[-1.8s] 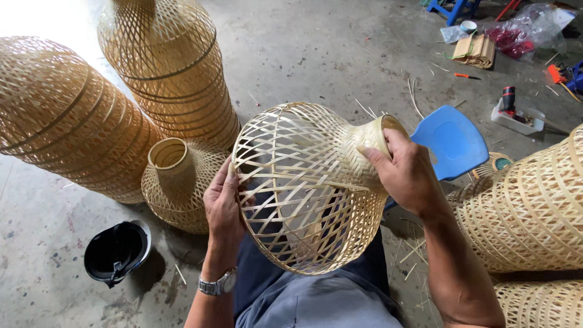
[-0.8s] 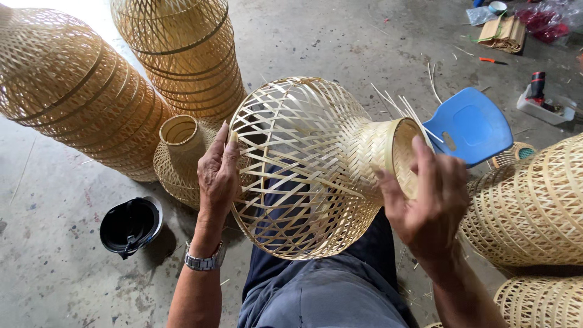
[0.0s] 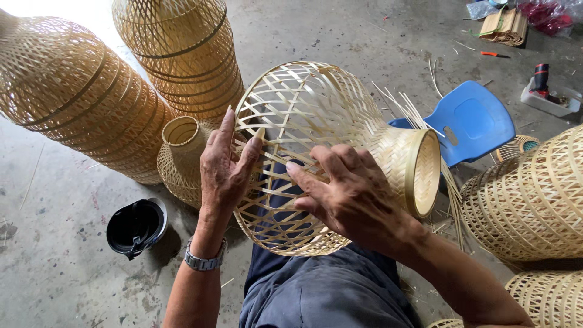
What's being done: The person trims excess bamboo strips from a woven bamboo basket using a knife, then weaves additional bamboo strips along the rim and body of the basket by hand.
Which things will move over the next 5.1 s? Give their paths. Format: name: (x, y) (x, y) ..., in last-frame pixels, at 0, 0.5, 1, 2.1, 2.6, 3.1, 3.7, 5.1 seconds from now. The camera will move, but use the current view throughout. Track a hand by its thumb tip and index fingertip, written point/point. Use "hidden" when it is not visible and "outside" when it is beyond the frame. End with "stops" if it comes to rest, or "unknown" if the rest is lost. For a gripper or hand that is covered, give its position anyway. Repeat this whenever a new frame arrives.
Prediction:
left hand: (260, 138)/(229, 109) (256, 140)/(231, 108) (260, 162)/(258, 147) (271, 164)/(265, 161) (274, 161)/(269, 155) (276, 163)/(271, 154) (277, 158)/(266, 151) (278, 156)/(267, 149)
right hand: (297, 207)/(293, 164) (294, 202)/(290, 157) (297, 202)/(291, 160) (299, 206)/(285, 166) (300, 197)/(288, 165) (297, 181)/(291, 165) (323, 170)/(321, 157) (340, 181)/(326, 167)

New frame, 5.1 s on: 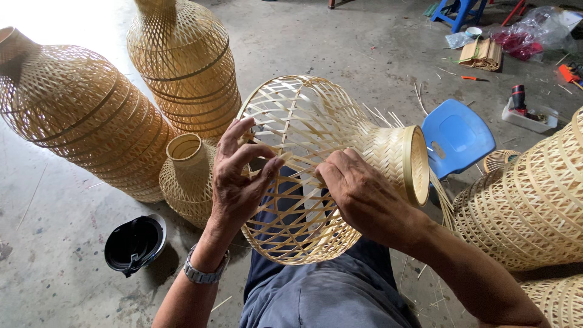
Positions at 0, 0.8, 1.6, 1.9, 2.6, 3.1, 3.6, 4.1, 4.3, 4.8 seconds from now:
flared open-weave bamboo basket: (319, 168) (316, 164) (317, 166) (318, 166) (312, 169) (288, 178) (294, 159) (308, 158) (310, 165) (306, 169)
thin bamboo weaving strip: (305, 166) (328, 174) (333, 177) (334, 177) hidden hidden (332, 177) (337, 176) stops
left hand: (281, 162)/(271, 156) (282, 160)/(270, 151) (284, 161)/(272, 150) (284, 161)/(272, 151) (297, 175)/(289, 162) (296, 189)/(295, 171) (271, 197)/(270, 184) (281, 195)/(282, 180) (285, 200)/(287, 183) (291, 195)/(286, 189)
right hand: (338, 183)/(325, 170) (340, 191)/(340, 177) (356, 193)/(345, 175) (347, 194)/(347, 179) (341, 196)/(346, 183) (341, 153)/(353, 136) (331, 158)/(343, 147) (337, 156)/(351, 138) (339, 153)/(354, 144) (340, 154)/(355, 150)

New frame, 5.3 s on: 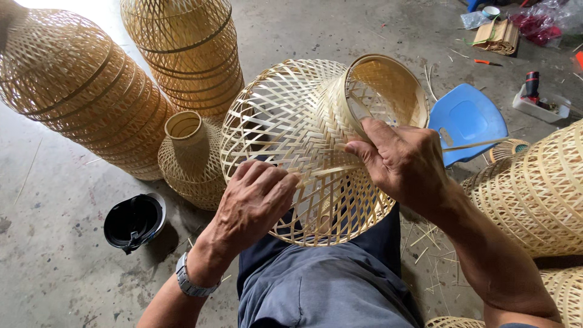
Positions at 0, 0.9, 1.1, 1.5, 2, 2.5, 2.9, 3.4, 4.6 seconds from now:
flared open-weave bamboo basket: (317, 148) (319, 152) (320, 152) (317, 151) (317, 152) (314, 143) (311, 135) (309, 122) (305, 135)
thin bamboo weaving strip: (348, 167) (352, 168) (352, 167) (351, 165) (351, 166) (346, 162) (349, 150) (351, 152) (310, 178)
left hand: (293, 195)/(298, 177) (299, 188)/(300, 181) (299, 193)/(301, 183) (308, 187)/(302, 179) (309, 186)/(310, 174) (303, 180)/(306, 170) (236, 172)/(193, 160) (234, 164)/(237, 153) (251, 174)/(259, 166)
right hand: (348, 145)/(363, 133) (348, 148)/(361, 137) (345, 149)/(357, 135) (343, 147)/(357, 135) (340, 147)/(355, 137) (339, 150)/(355, 141) (362, 132)/(372, 128) (382, 137)/(391, 127) (311, 185)/(319, 177)

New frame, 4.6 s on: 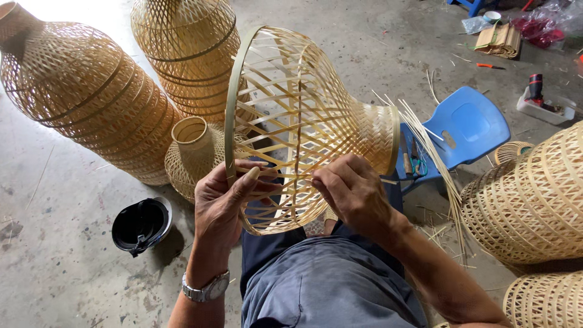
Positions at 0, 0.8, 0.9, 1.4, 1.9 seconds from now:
flared open-weave bamboo basket: (302, 135) (303, 141) (304, 141) (286, 132) (277, 124)
left hand: (250, 173)/(258, 165) (244, 173)/(256, 169) (245, 174)/(258, 170) (216, 169)/(229, 166) (200, 167)/(213, 161)
right hand: (309, 184)/(317, 175) (303, 193)/(310, 182) (299, 196)/(306, 182) (347, 179)/(353, 171) (346, 181)/(352, 170)

